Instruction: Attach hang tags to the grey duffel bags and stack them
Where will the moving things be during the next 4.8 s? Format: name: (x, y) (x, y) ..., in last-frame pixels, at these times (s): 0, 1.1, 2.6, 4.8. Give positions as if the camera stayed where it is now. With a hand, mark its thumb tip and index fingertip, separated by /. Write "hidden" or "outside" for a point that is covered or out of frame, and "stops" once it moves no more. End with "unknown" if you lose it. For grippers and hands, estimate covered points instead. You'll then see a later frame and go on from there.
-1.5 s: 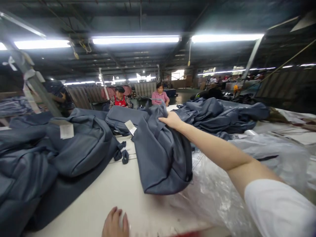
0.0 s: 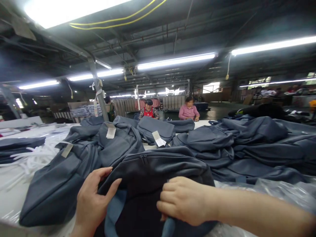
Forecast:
grey duffel bag: (156, 191) (154, 227) (131, 216) (169, 172)
left hand: (118, 179)/(112, 171) (147, 182)/(143, 180) outside unknown
right hand: (165, 215)/(162, 207) (157, 182)/(150, 169) (140, 158)/(137, 147) outside

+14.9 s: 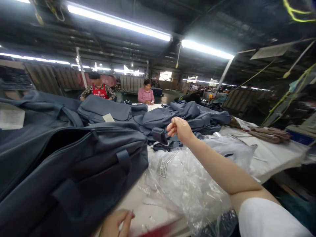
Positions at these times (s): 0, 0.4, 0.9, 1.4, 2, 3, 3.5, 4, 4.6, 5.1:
grey duffel bag: (74, 178) (74, 178) (74, 178) (74, 178) (74, 178) (73, 201) (70, 216) (85, 203) (88, 199) (86, 200)
folded grey shoulder strap: (160, 138) (147, 184) (140, 194) (131, 201) (125, 227) outside outside outside outside outside
left hand: (136, 206)/(139, 215) (140, 225)/(143, 228) outside/(138, 233) outside/(139, 232) (121, 223)/outside outside outside outside outside outside
right hand: (172, 118)/(170, 124) (155, 159)/(157, 161) (154, 183)/(152, 182) (135, 184)/(130, 188) outside/(116, 220) unknown

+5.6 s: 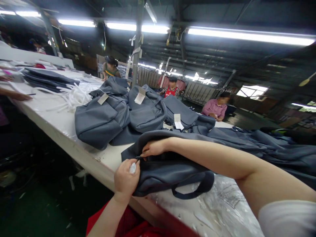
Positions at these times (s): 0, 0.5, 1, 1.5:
grey duffel bag: (168, 168) (164, 164) (177, 162) (174, 164)
right hand: (141, 156)/(144, 161) (169, 154)/(164, 155) (223, 155)/(214, 134) (205, 139)/(200, 131)

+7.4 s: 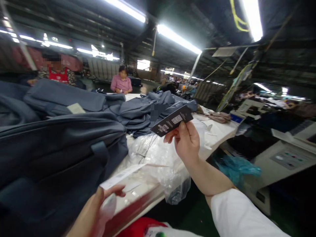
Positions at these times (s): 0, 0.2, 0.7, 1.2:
white tissue paper: (106, 211) (86, 221) (86, 232) (107, 215)
black and white hang tags: (165, 128) (119, 161) (120, 183) (123, 177)
left hand: (110, 187)/(118, 188) (84, 176)/(114, 183) (109, 194)/(116, 188) (112, 182)/(115, 176)
right hand: (182, 123)/(174, 126) (141, 143)/(135, 147) (121, 161)/(121, 162) (129, 172)/(126, 168)

